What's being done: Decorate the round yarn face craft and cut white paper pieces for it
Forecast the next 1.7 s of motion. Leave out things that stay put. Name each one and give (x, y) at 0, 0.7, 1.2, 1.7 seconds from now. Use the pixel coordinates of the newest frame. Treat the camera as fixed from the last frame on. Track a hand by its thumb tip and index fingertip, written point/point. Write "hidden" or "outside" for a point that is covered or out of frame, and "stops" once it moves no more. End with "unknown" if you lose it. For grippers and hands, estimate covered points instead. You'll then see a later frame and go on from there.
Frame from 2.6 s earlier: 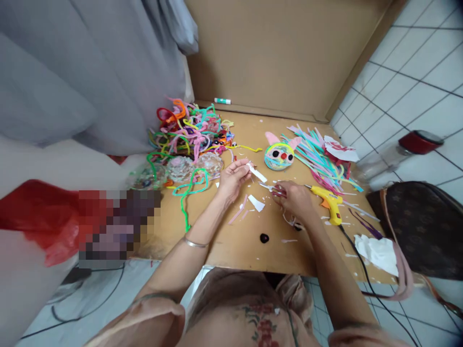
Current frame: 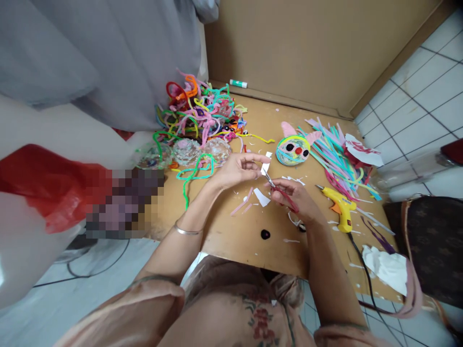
left hand: (261, 177)/(269, 163) (261, 181)/(270, 171) stops
right hand: (268, 196)/(263, 192) (264, 202)/(260, 192) stops

